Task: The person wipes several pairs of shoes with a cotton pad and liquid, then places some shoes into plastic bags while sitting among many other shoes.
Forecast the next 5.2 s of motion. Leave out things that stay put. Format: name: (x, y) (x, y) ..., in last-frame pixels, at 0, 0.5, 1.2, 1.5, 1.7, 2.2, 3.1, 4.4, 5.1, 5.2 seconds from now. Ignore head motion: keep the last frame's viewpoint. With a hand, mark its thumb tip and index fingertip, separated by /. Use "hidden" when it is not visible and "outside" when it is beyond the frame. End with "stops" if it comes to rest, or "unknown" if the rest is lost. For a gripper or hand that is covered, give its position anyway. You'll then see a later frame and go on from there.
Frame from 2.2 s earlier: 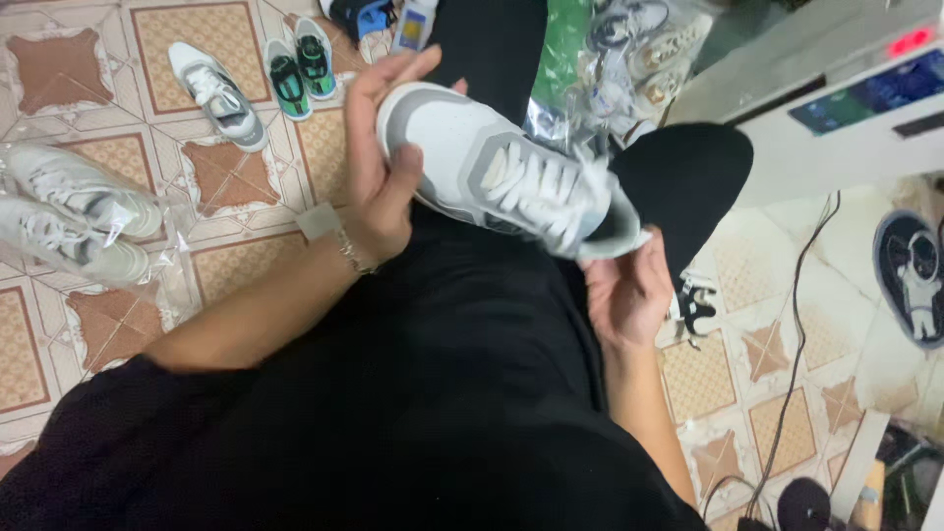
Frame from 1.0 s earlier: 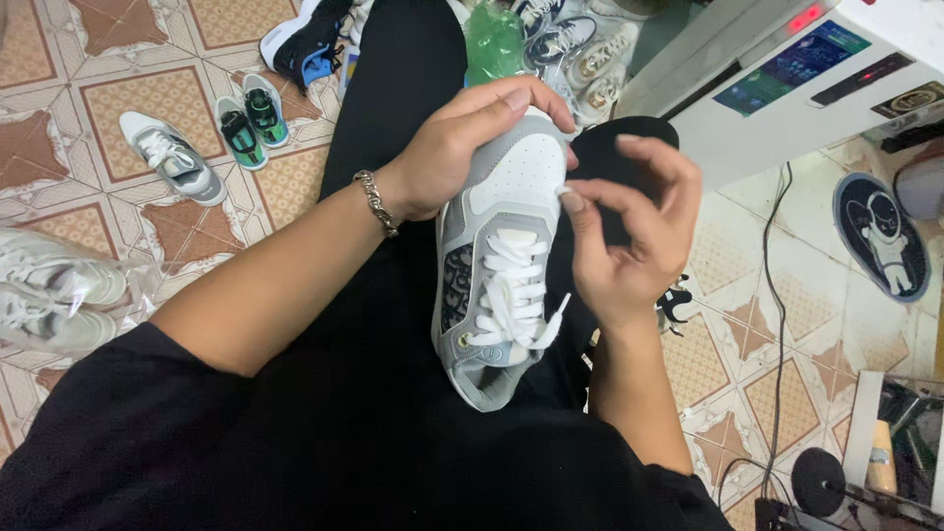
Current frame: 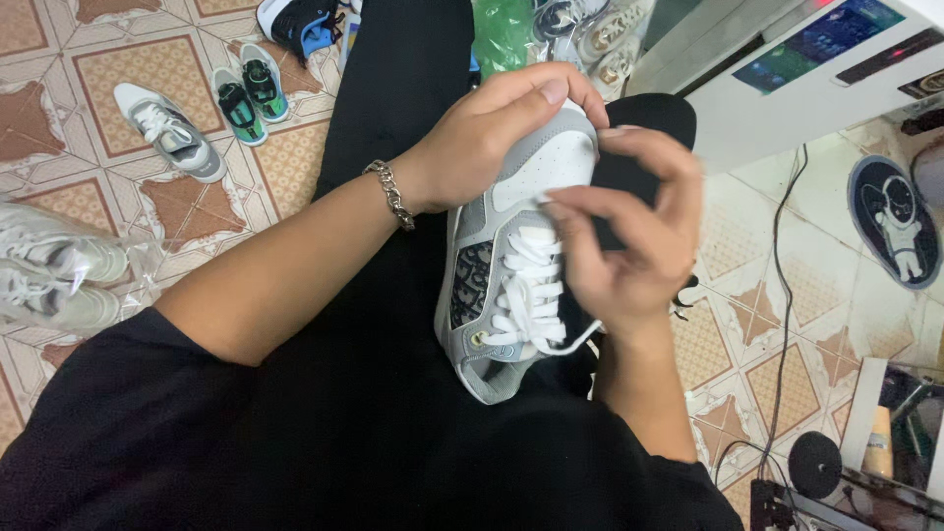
white and grey sneaker: (516, 254) (505, 242) (496, 236) (495, 236) (499, 241) (515, 250) (521, 267) (474, 240) (392, 178) (392, 178)
small white cotton pad: (541, 198) (563, 217) (578, 262) (589, 257) (565, 218) (565, 212) (604, 168) hidden hidden hidden
left hand: (565, 89)/(599, 131) (533, 72)/(577, 113) (506, 78)/(553, 108) (505, 80)/(549, 111) (515, 83)/(559, 117) (552, 91)/(592, 133) (586, 101)/(619, 141) (520, 90)/(522, 87) (243, 71)/(268, 82) (231, 111)/(225, 114)
right hand: (554, 194)/(560, 193) (576, 215)/(579, 215) (584, 261)/(592, 268) (598, 259)/(602, 264) (577, 219)/(579, 220) (576, 209)/(579, 213) (619, 166)/(621, 163) (567, 119)/(578, 128) (533, 123)/(531, 126) (550, 118)/(551, 124)

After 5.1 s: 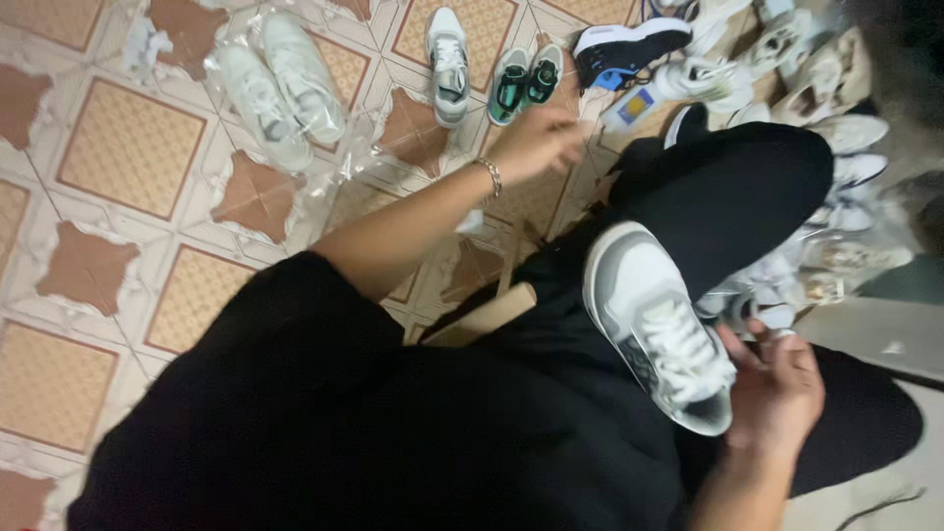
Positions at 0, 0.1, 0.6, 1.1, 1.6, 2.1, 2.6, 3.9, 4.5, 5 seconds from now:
white and grey sneaker: (448, 66) (448, 66) (445, 83) (495, 54) (820, 512) (710, 479) (726, 526) (720, 518) (713, 516) (707, 512)
small white cotton pad: hidden hidden (829, 419) (841, 403) (880, 449) (940, 521) outside outside outside outside
left hand: (603, 124)/(600, 135) (540, 120)/(530, 115) (471, 142)/(455, 122) (456, 120)/(460, 117) outside/(704, 519) outside/(930, 427) outside/(913, 493) outside/(892, 500) outside/(882, 486) outside/(869, 491)
right hand: (783, 338)/(772, 332) (796, 341)/(790, 344) (830, 421)/(821, 421) (839, 409)/(835, 409) outside (930, 527)/(904, 521) outside outside outside outside

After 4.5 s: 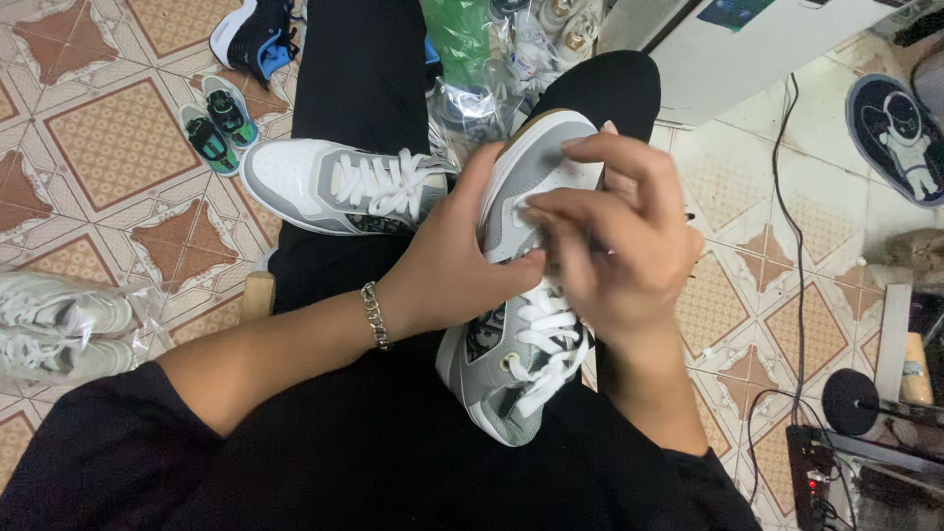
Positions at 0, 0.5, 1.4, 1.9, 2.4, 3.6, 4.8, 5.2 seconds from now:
white and grey sneaker: (524, 280) (519, 281) (527, 277) (523, 279) (520, 279) (519, 280) (549, 293) (545, 294)
small white cotton pad: (524, 205) (520, 209) (562, 181) (568, 191) (557, 187) (531, 197) (591, 168) (612, 146)
left hand: (537, 258)/(520, 150) (536, 256)/(525, 161) (551, 256)/(525, 158) (549, 257)/(524, 163) (539, 255)/(521, 170) (538, 258)/(524, 167) (574, 286)/(554, 164) (565, 281)/(545, 169)
right hand: (540, 196)/(544, 197) (542, 196)/(538, 205) (583, 169)/(580, 173) (586, 178)/(582, 180) (576, 177)/(572, 184) (574, 179)/(543, 191) (606, 158)/(604, 170) (623, 137)/(618, 156)

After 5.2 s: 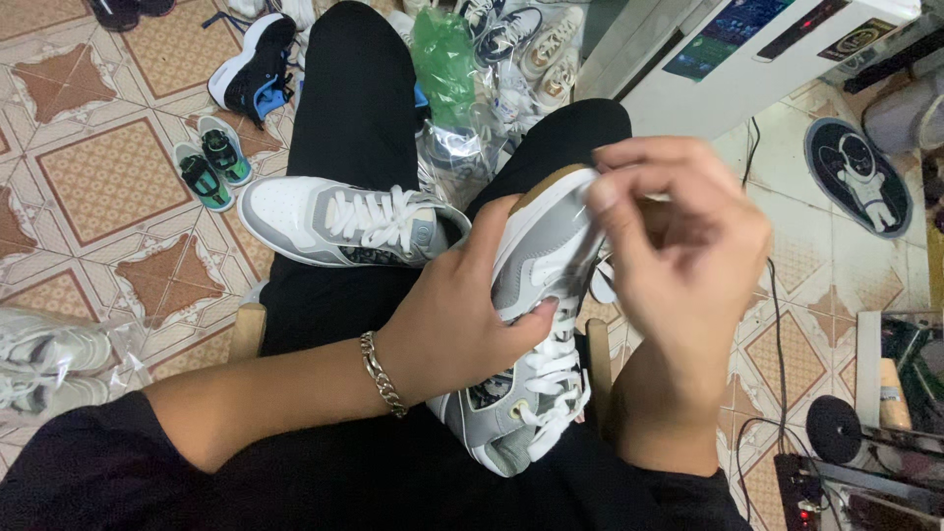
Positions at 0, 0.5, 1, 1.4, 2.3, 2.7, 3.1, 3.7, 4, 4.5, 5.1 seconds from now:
white and grey sneaker: (531, 322) (494, 299) (494, 309) (498, 309) (487, 302) (487, 306) (482, 304) (483, 303) (472, 297) (481, 305) (486, 316)
small white cotton pad: (588, 187) (634, 173) (541, 191) (545, 213) (582, 234) (536, 255) (533, 264) (529, 288) (526, 289) (595, 176) (622, 214)
left hand: (549, 310)/(529, 206) (507, 267)/(496, 192) (508, 278)/(503, 206) (510, 283)/(509, 207) (491, 275)/(486, 188) (488, 283)/(481, 191) (481, 280)/(479, 195) (482, 282)/(477, 189) (469, 275)/(466, 190) (488, 248)/(487, 261) (452, 370)/(412, 284)
right hand: (597, 180)/(594, 196) (638, 186)/(645, 179) (550, 188)/(551, 190) (558, 209)/(547, 217) (608, 227)/(596, 235) (554, 246)/(543, 247) (545, 256)/(537, 258) (544, 283)/(533, 276) (542, 293)/(531, 288) (599, 181)/(592, 183) (627, 219)/(620, 224)

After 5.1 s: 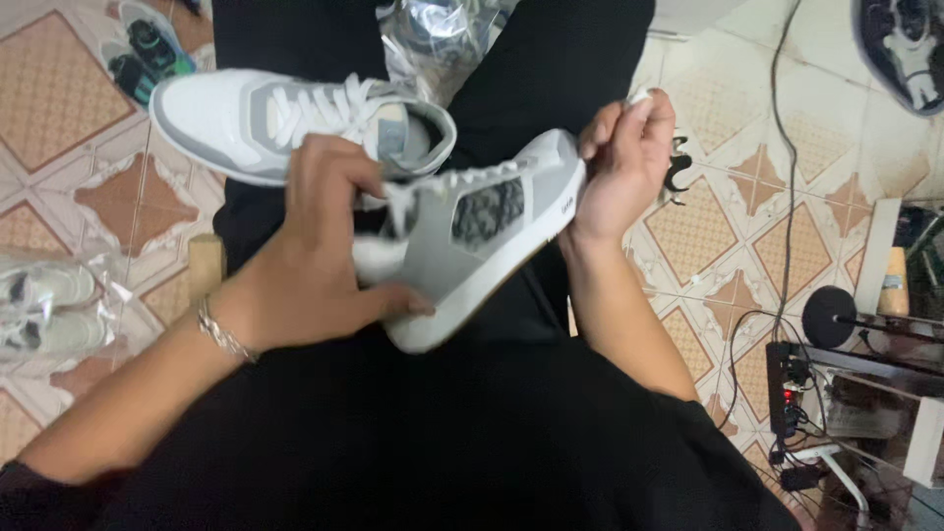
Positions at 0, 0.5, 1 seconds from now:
white and grey sneaker: (472, 236) (467, 229) (546, 219)
small white cotton pad: (639, 97) (606, 161) (606, 247)
left hand: (434, 302)/(376, 205) (420, 292)/(421, 213) (537, 238)/(560, 196)
right hand: (644, 103)/(636, 110) (609, 167)/(617, 163) (615, 242)/(615, 243)

